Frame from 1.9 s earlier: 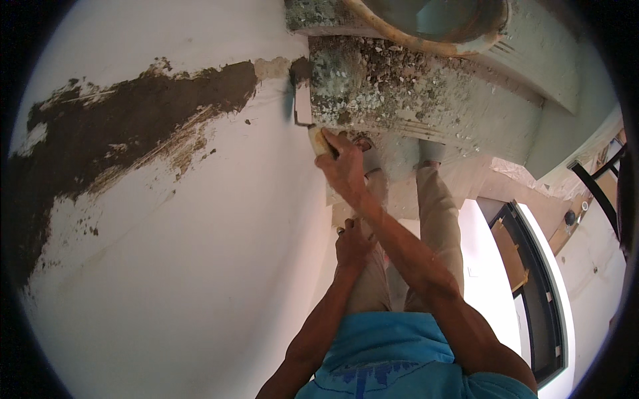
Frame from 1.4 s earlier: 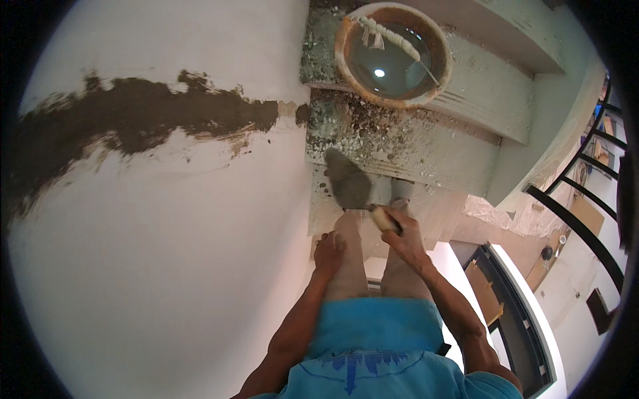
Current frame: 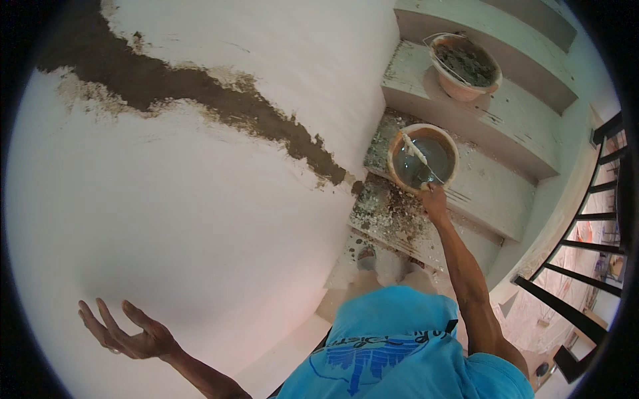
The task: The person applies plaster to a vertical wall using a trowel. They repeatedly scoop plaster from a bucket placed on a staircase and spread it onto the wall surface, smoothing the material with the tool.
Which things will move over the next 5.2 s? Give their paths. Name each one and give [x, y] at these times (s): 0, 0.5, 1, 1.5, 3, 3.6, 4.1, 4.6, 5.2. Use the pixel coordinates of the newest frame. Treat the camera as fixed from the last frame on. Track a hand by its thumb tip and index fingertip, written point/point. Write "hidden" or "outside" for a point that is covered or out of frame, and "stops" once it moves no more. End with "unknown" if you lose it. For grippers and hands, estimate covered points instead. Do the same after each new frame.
metal trowel with wooden handle: [424, 182] [425, 181] [409, 204] [339, 158] [321, 181] [412, 221] [433, 224] [451, 228] [449, 217]
left hand: [117, 302]/[97, 296] [120, 281]/[93, 279] [119, 279]/[95, 276] [121, 276]/[96, 272] [122, 277]/[96, 274] [272, 188]/[262, 145] [263, 155]/[261, 108] [270, 148]/[270, 105] [220, 119]/[183, 65]
right hand: [421, 189]/[426, 181] [426, 184]/[430, 183] [427, 236]/[428, 220] [361, 206]/[367, 187] [352, 213]/[353, 191] [427, 258]/[432, 239] [439, 264]/[446, 248] [451, 269]/[460, 254] [448, 259]/[457, 245]

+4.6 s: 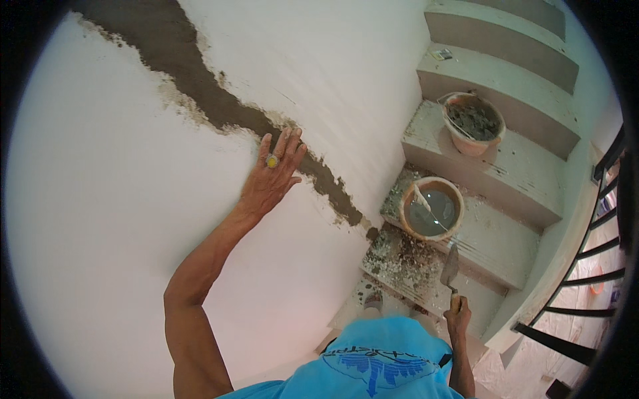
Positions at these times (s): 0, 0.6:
left hand: [299, 181]/[303, 147] [264, 150]/[245, 103]

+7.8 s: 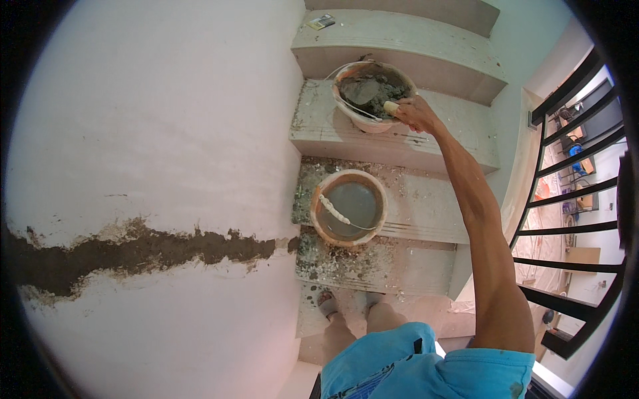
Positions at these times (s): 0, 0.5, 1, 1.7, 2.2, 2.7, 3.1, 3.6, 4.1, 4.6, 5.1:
metal trowel with wooden handle: [373, 98] [371, 117] [330, 274] [305, 262] [293, 260] [278, 263] [279, 269] [276, 267] [277, 268] [311, 275] [403, 100]
right hand: [395, 107]/[397, 114] [406, 145]/[396, 136] [361, 288]/[355, 282] [322, 287]/[322, 278] [308, 287]/[312, 275] [289, 294]/[292, 277] [298, 301]/[302, 283] [291, 299]/[294, 280] [290, 296]/[294, 281] [342, 310]/[336, 292] [428, 137]/[429, 123]

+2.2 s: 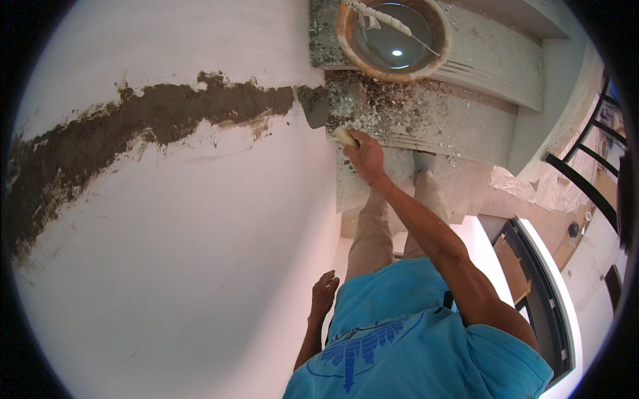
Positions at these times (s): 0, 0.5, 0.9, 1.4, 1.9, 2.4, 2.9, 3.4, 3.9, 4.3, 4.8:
metal trowel with wooden handle: [321, 115] [300, 122] [303, 129] [298, 127] [300, 129] [353, 127] hidden hidden hidden hidden hidden
left hand: [338, 279]/[334, 272] [339, 276]/[336, 269] [337, 273]/[334, 265] [337, 270]/[334, 263] [334, 268]/[333, 261] [300, 275]/[285, 258] [97, 367]/[81, 378] [94, 361]/[78, 377] stops
right hand: [347, 149]/[350, 132] [323, 163]/[324, 137] [338, 170]/[339, 144] [326, 169]/[327, 142] [325, 165]/[327, 142] [409, 180]/[394, 150] unknown

